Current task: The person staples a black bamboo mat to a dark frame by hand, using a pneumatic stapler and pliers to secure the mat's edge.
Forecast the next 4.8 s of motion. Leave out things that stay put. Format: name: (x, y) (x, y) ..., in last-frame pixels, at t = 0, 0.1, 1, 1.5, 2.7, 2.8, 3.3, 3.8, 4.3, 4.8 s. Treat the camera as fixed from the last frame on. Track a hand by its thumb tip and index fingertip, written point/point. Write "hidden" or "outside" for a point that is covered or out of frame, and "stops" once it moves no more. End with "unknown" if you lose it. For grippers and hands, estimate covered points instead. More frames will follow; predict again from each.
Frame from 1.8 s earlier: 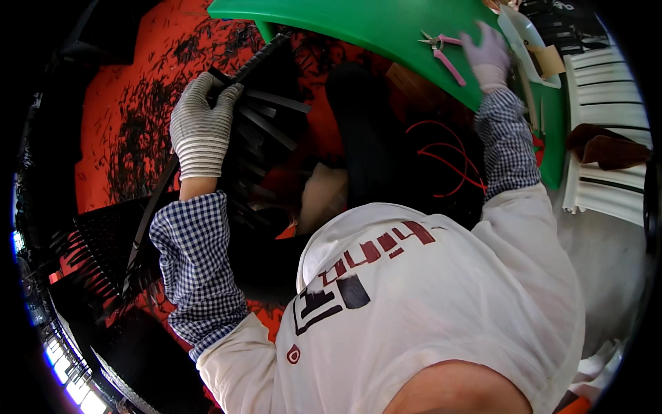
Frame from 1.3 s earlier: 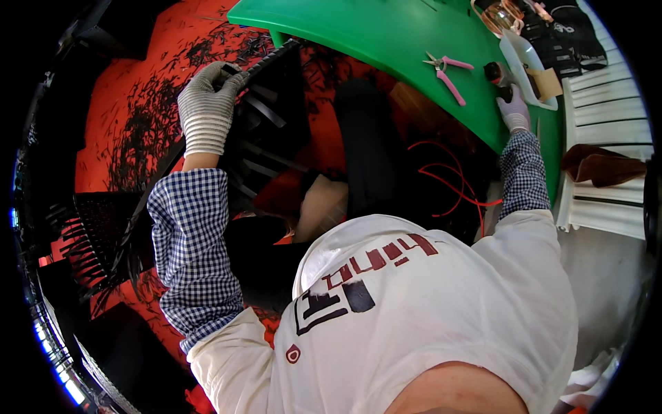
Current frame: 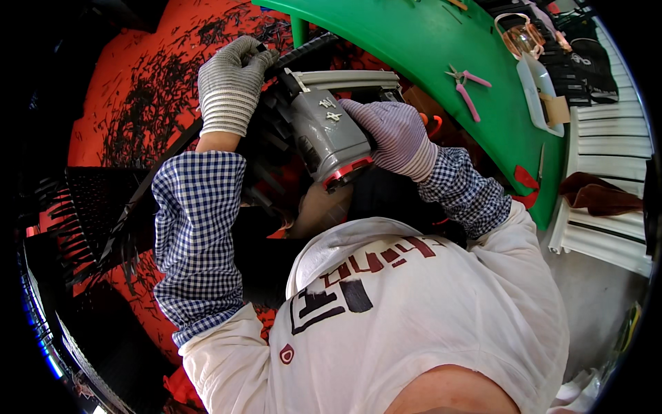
gray pneumatic stapler: (336, 122) (340, 118) (329, 124) (328, 122) (496, 106) stops
pink-handled pliers: (464, 86) (464, 86) (464, 86) (464, 86) (447, 72) (407, 51) (296, 73) (443, 65) (450, 89) (450, 89)
black woven bamboo mat on dark frame: (266, 109) (266, 110) (262, 114) (261, 116) (275, 121) (272, 121) (266, 126) (270, 123) (265, 132) (271, 138)
left hand: (274, 55)/(262, 55) (274, 54)/(263, 53) (273, 54)/(261, 55) (270, 51)/(258, 55) (279, 90)/(250, 80) (271, 92)/(246, 79) (268, 93)/(244, 75) (255, 90)/(249, 79) (260, 94)/(251, 82) (276, 99)/(258, 90)
right hand: (345, 145)/(340, 100) (345, 142)/(342, 96) (346, 150)/(331, 105) (337, 146)/(332, 102) (449, 84)/(453, 61) (405, 68)/(399, 33) (319, 68)/(302, 47) (435, 66)/(444, 48) (283, 104)/(275, 81) (264, 78)/(267, 74)

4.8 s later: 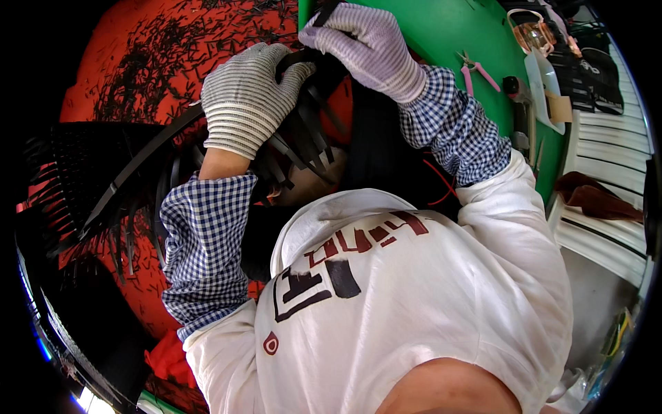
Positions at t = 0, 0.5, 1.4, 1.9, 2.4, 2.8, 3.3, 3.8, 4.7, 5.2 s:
gray pneumatic stapler: (520, 106) (520, 106) (520, 106) (520, 106) (520, 106) (520, 106) (520, 106) (523, 103) (366, 110) (359, 122)
black woven bamboo mat on dark frame: (300, 109) (316, 102) (311, 110) (303, 116) (309, 105) (310, 108) (309, 95) (301, 79) (278, 91) (273, 94)
left hand: (307, 67)/(283, 54) (305, 64)/(302, 43) (311, 66)/(307, 54) (302, 65)/(305, 58) (299, 58)/(294, 46) (306, 67)/(291, 48) (305, 55)/(283, 46) (295, 37)/(280, 29) (294, 24)/(277, 26) (290, 25)/(272, 25)
right hand: (304, 40)/(304, 37) (292, 45)/(300, 49) (333, 86)/(324, 74) (315, 94)/(295, 82) (328, 74)/(323, 63) (298, 39)/(298, 34) (491, 34)/(493, 29) (515, 107)/(532, 104) (369, 128)/(369, 73) (365, 137)/(355, 87)

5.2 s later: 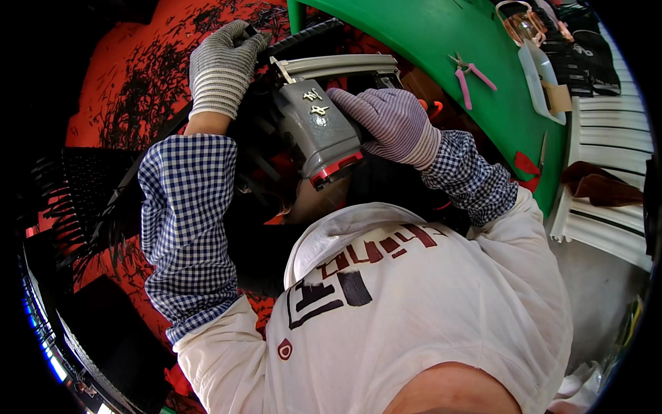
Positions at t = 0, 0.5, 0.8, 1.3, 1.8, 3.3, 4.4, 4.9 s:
gray pneumatic stapler: (327, 114) (337, 110) (426, 77) (508, 79) (502, 72) stops
pink-handled pliers: (465, 75) (465, 75) (465, 75) (465, 75) (447, 47) (455, 65) stops
black woven bamboo mat on dark frame: (259, 101) (261, 99) (281, 89) (263, 95) (270, 98) (280, 106) (293, 113) (297, 110)
left hand: (268, 35)/(254, 36) (272, 32)/(257, 38) (267, 33)/(250, 39) (241, 63)/(233, 68) (263, 73)/(235, 63) (266, 80)/(244, 72) (279, 78)/(267, 66) (280, 73)/(281, 53)
right hand: (349, 135)/(330, 85) (347, 132)/(335, 86) (414, 102)/(422, 58) (497, 85)/(515, 83) (426, 55)/(431, 28) (321, 74)/(307, 48) (263, 53)/(285, 53) (270, 40)/(278, 42)

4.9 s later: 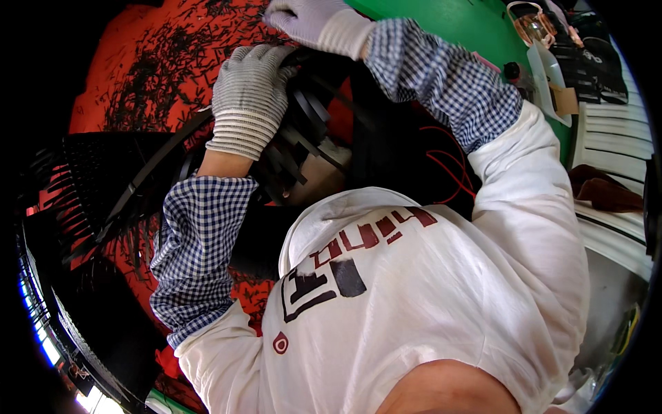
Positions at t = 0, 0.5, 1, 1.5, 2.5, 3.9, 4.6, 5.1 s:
gray pneumatic stapler: (516, 78) (516, 78) (516, 78) (516, 78) (516, 78) (321, 97) (329, 97) (333, 97)
black woven bamboo mat on dark frame: (301, 103) (282, 105) (279, 105) (283, 108) (275, 81) (257, 90) stops
left hand: (283, 66)/(284, 45) (279, 68)/(285, 52) (281, 62)/(287, 47) (268, 61)/(265, 45) (261, 47)/(249, 34) (259, 30)/(258, 28) stops
right hand: (273, 30)/(282, 32) (308, 72)/(304, 60) (294, 76)/(276, 64) (291, 56)/(290, 48) (534, 98)/(549, 100) (342, 116)/(334, 67) (353, 111)/(335, 73) (353, 106)/(337, 73)

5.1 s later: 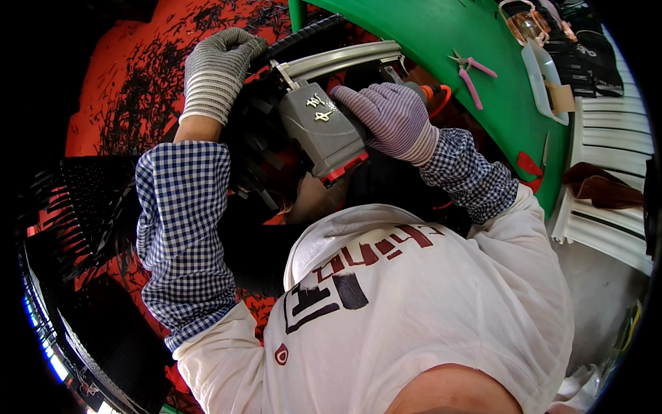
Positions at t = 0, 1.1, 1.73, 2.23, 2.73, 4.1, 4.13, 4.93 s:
gray pneumatic stapler: (333, 114) (514, 94) (495, 95) stops
pink-handled pliers: (468, 70) (468, 70) (431, 46) (248, 67) (397, 18) hidden hidden (464, 76)
black woven bamboo mat on dark frame: (258, 106) (273, 94) (261, 104) (255, 113) (256, 111) (266, 130) (268, 130) (260, 131)
left hand: (258, 42)/(253, 43) (258, 67)/(241, 60) (235, 81)/(213, 77) (237, 80)/(215, 73) (236, 80)/(217, 69) (257, 95)/(237, 87) (257, 96)/(238, 87) (246, 84)/(248, 65)
right hand: (352, 119)/(335, 86) (504, 88)/(520, 80) (421, 50)/(421, 25) (280, 55)/(259, 36) (397, 30)/(405, 6) (229, 58)/(254, 58) (230, 62)/(257, 62) (260, 109)/(253, 97)

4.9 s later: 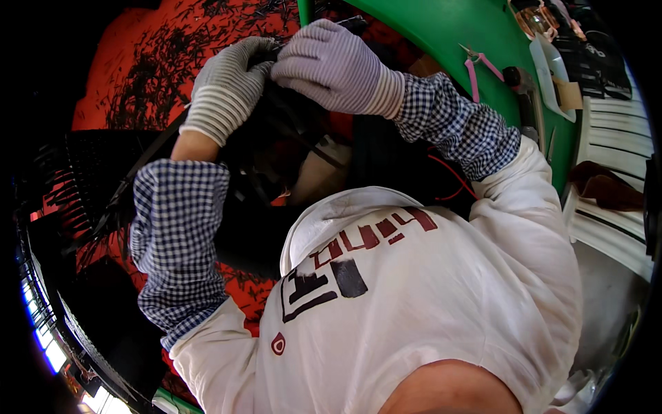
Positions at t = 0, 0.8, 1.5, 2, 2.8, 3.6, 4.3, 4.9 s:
gray pneumatic stapler: (523, 95) (523, 95) (523, 95) (523, 95) (523, 95) (577, 83) (350, 114) (410, 88)
black woven bamboo mat on dark frame: (283, 106) (281, 103) (280, 100) (308, 110) (304, 76) (298, 76) (279, 90) (294, 82)
left hand: (271, 58)/(273, 41) (284, 62)/(290, 45) (276, 43)/(282, 33) (281, 64)/(270, 51) (292, 37)/(269, 27) (288, 22)/(271, 26) (294, 19)/(280, 29) (293, 16)/(279, 27)
right hand: (288, 80)/(281, 68) (299, 83)/(285, 71) (292, 60)/(265, 64) (285, 39)/(285, 37) (533, 77)/(546, 74) (553, 74)/(552, 76) (366, 135)/(356, 87) (420, 107)/(428, 60)

